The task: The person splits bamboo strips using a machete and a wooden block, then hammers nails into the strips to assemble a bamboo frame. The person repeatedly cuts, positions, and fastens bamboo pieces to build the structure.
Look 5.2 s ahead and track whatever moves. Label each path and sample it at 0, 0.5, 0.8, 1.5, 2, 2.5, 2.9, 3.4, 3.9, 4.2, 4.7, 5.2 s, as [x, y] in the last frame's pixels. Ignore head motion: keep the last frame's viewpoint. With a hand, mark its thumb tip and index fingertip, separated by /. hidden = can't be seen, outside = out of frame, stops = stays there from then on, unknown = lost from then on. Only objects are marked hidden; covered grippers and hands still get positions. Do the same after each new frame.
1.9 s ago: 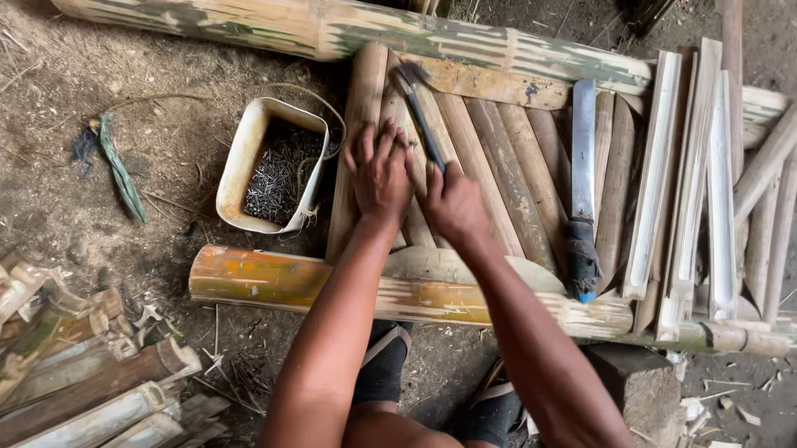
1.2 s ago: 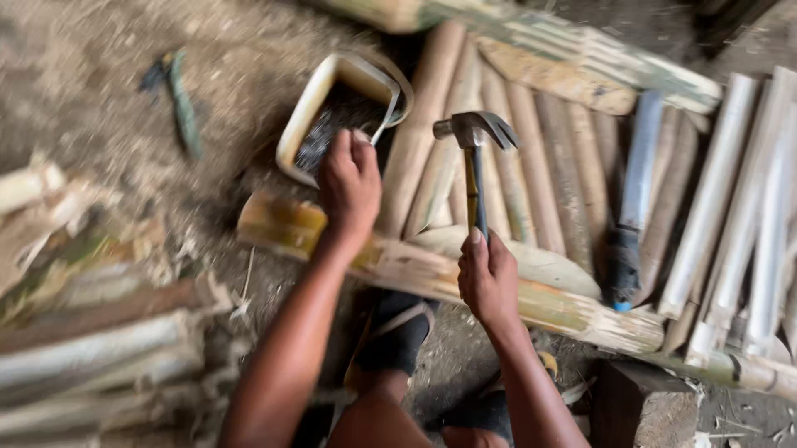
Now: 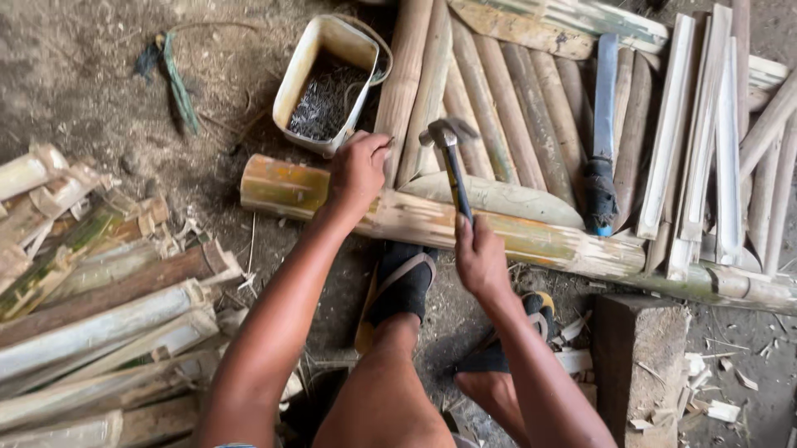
claw hammer with yellow and black handle: [456, 178] [476, 172] [465, 179] [489, 187] [490, 162] [472, 188] [450, 172] [463, 183] [444, 186] [465, 179] [434, 137] [477, 138]
small metal nail: hidden hidden hidden hidden hidden hidden hidden hidden hidden hidden [350, 78] [438, 95]
left hand: [385, 146]/[387, 140] [417, 137]/[420, 136] [420, 146]/[414, 133] [415, 165]/[364, 117] [419, 172]/[363, 118] [420, 176]/[365, 123] [421, 173]/[370, 134] [419, 172]/[371, 136] [386, 148]/[375, 145] [319, 110]/[322, 109] [346, 76]/[343, 78] [430, 98]/[432, 94]
right hand: [460, 219]/[465, 235] [480, 218]/[468, 238] [474, 218]/[471, 239] [461, 217]/[452, 233] [481, 214]/[466, 232] [454, 214]/[447, 225] [455, 207]/[448, 221] [454, 220]/[452, 228] [443, 216]/[448, 231] [463, 208]/[454, 231] [441, 173]/[436, 197] [479, 169]/[470, 193]

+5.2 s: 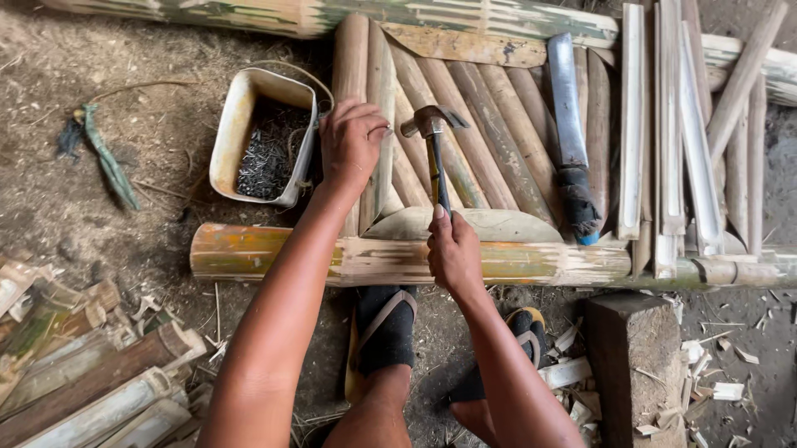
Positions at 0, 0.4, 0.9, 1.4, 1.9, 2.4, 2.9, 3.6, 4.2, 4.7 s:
claw hammer with yellow and black handle: [437, 169] [427, 161] [465, 144] [443, 159] [457, 148] stops
bundle of split bamboo slats: [667, 131] [667, 131] [667, 131] [667, 131] [667, 131] [667, 131] [658, 133] [658, 127] [658, 120] [620, 82]
tan bamboo strip: [743, 81] [743, 81] [743, 81] [743, 81] [743, 81] [743, 81] [743, 81] [760, 165] [781, 146] [781, 146]
left hand: [382, 132]/[384, 128] [392, 129]/[392, 127] [395, 160]/[373, 92] [398, 166]/[373, 96] [374, 132]/[374, 97] [640, 158]/[627, 143] [680, 154]/[618, 104] [664, 155]/[616, 108] [672, 113]/[633, 121] [654, 94]/[627, 82]
right hand: [441, 207]/[436, 231] [436, 193]/[430, 217] [453, 205]/[442, 222] [441, 202]/[429, 224] [466, 190]/[482, 179] [713, 163]/[746, 160] [698, 170]/[717, 166] [752, 209]/[763, 200] [664, 153]/[673, 155] [613, 177]/[651, 85]

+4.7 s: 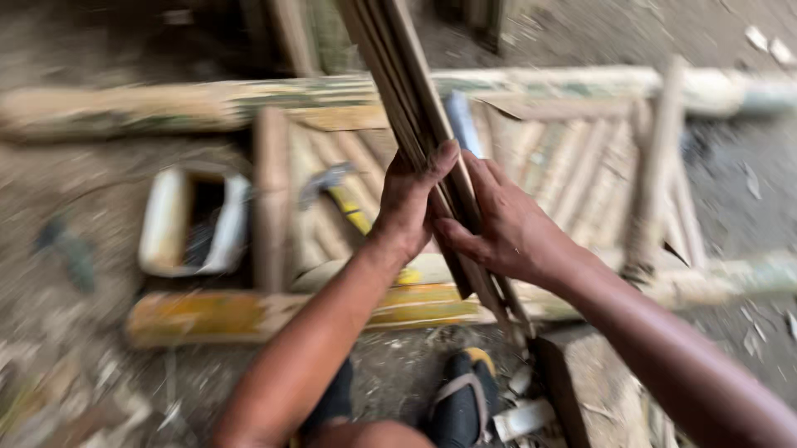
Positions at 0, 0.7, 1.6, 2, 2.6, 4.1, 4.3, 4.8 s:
machete with blue-tipped handle: [466, 137] [466, 137] [466, 137] [466, 137] [438, 185] [648, 169] outside outside
bundle of split bamboo slats: [430, 143] outside hidden hidden hidden hidden hidden hidden
tan bamboo strip: [658, 162] [658, 162] [658, 162] [658, 162] [513, 162] [522, 315] [664, 350] [681, 366]
left hand: [446, 152]/[447, 140] outside [347, 244]/[356, 209] [496, 226]/[490, 215] [452, 219]/[423, 195] [582, 284]/[575, 285] [607, 353]/[592, 330] [687, 435]/[671, 421]
right hand: [444, 225]/[460, 141] outside [362, 258]/[355, 236] [620, 236]/[656, 230] [504, 287]/[536, 255] [607, 218]/[639, 188] outside outside

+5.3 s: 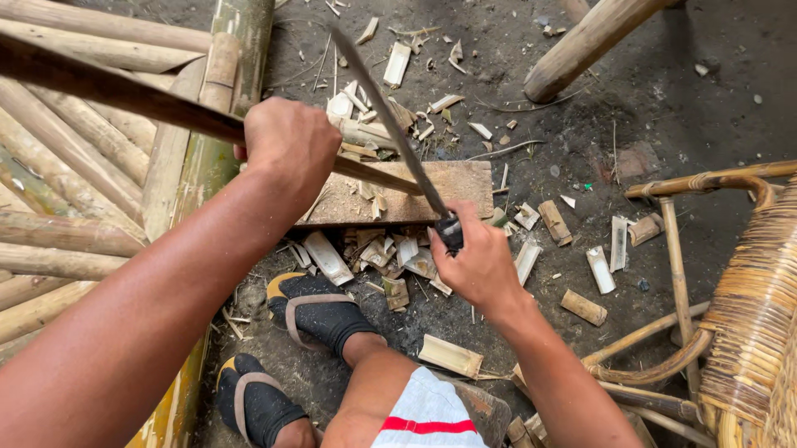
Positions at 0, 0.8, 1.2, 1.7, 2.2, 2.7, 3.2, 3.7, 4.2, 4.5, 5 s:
machete with blue-tipped handle: [411, 162] [411, 176] [409, 161] [407, 170] [413, 170] [409, 168] [409, 165] [414, 156] [422, 161] [419, 189] [405, 200]
tan bamboo strip: [218, 124] [223, 119] [222, 111] [215, 120] [216, 117] [211, 115] [202, 122] [189, 133] [186, 128] [192, 203] [181, 227]
left hand: [294, 161]/[288, 154] [297, 158]/[286, 149] [290, 157]/[277, 146] [288, 147]/[266, 142] [291, 145]/[276, 140] [289, 142]/[280, 140] [275, 155]/[268, 147] [274, 169]/[273, 149] [276, 179]/[263, 156] [275, 220]/[256, 220] [276, 229]/[259, 203]
right hand: [435, 236]/[446, 211] [431, 227]/[439, 203] [431, 229]/[437, 210] [424, 226]/[434, 204] [429, 229]/[438, 208] [424, 230]/[434, 209] [430, 232]/[440, 213] [434, 231]/[446, 218] [435, 228]/[446, 219] [424, 240]/[431, 234] [401, 234]/[402, 244]

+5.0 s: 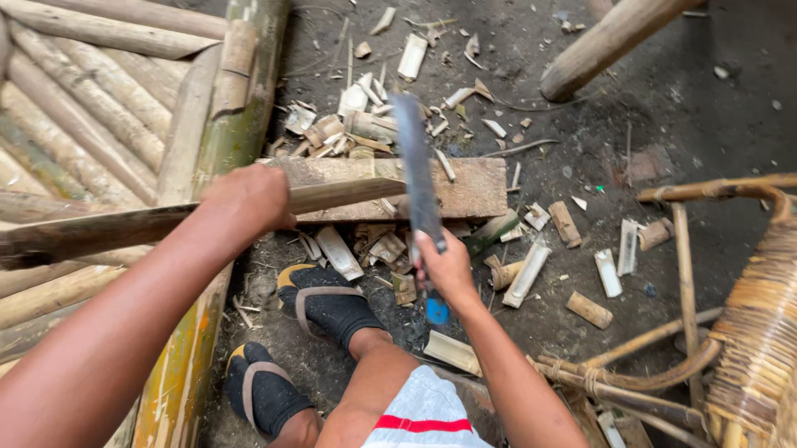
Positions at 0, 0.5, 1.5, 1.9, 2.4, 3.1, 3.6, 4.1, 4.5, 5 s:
machete with blue-tipped handle: [421, 199] [441, 220] [185, 221] [172, 229] [178, 228] [168, 224] [169, 233] [167, 237] [190, 194] [191, 194]
tan bamboo strip: [199, 218] [234, 244] [109, 253] [113, 259] [113, 262] [113, 259] [110, 263] [115, 265] stops
left hand: [293, 224]/[277, 197] [307, 239]/[280, 251] [43, 232]/outside [34, 236]/outside [34, 241]/outside [35, 238]/outside [33, 239]/outside [37, 242]/outside stops
right hand: [415, 233]/[415, 243] [433, 244]/[433, 254] [220, 267]/[229, 243] [208, 272]/[214, 244] [209, 273]/[218, 239] [204, 271]/[216, 247] [201, 279]/[214, 259] [198, 281]/[209, 255] [213, 201]/[225, 195] [194, 169]/[202, 157]

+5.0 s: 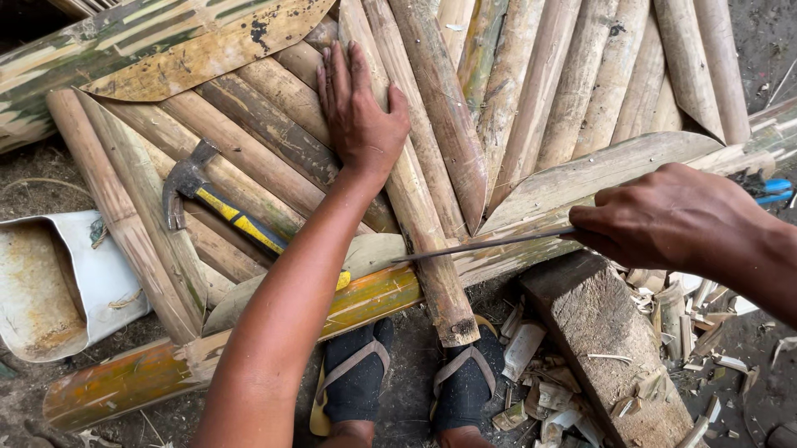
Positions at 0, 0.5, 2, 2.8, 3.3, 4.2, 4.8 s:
machete with blue-tipped handle: [548, 234] [541, 224] [655, 447] [656, 393] [710, 430] [639, 410] outside
tan bamboo strip: [402, 174] [399, 173] [492, 312] [555, 387] [586, 415] [553, 416] outside
left hand: [390, 86]/[348, 43] [391, 86]/[352, 41] [533, 322]/[531, 295] [551, 406]/[537, 375] [566, 435]/[557, 401] [547, 421]/[541, 398] outside/[564, 432]
right hand: [595, 242]/[605, 231] [577, 221]/[598, 216] outside [590, 435]/[606, 426] outside [598, 446]/[612, 444] outside

